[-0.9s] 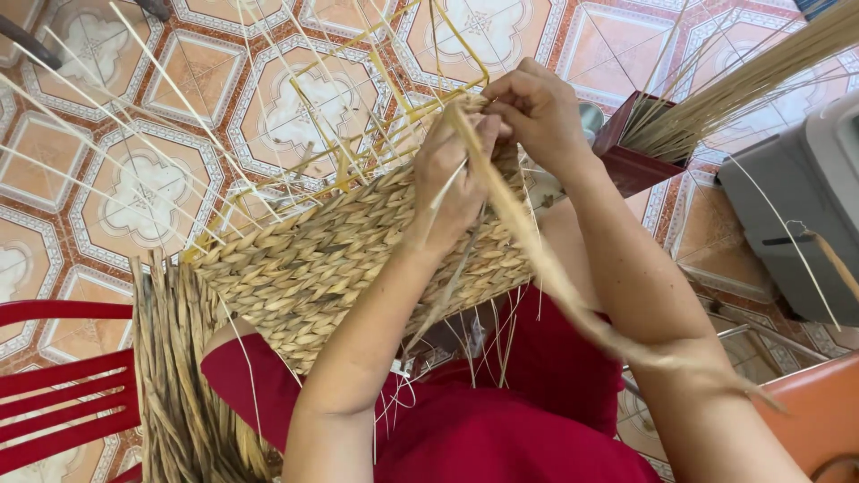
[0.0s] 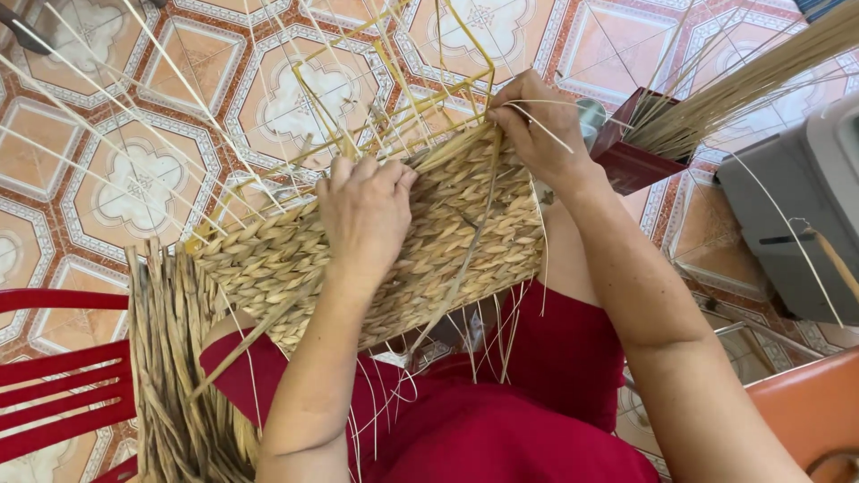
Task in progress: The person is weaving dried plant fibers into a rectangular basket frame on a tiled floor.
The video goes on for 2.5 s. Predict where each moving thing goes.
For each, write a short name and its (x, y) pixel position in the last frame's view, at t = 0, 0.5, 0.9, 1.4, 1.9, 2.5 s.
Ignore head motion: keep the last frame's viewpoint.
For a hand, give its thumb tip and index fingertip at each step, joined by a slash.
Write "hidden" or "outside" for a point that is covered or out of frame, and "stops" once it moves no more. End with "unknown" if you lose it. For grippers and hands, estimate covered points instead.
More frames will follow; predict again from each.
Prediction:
long golden dried fiber strand: (329, 268) (326, 272) (309, 286) (329, 282) (347, 272) (237, 190)
grayish dried fiber strand: (467, 255) (362, 239) (349, 35) (461, 151) (348, 174) hidden
left hand: (420, 175)/(404, 175) (433, 161)/(441, 171) (435, 126)/(449, 111) (449, 145)/(446, 107) (411, 172)/(404, 152) (409, 154)/(387, 137)
right hand: (492, 108)/(503, 102) (513, 108)/(505, 102) (483, 109)/(486, 99) (476, 118)/(469, 110) (475, 118)/(483, 106) (452, 134)/(455, 124)

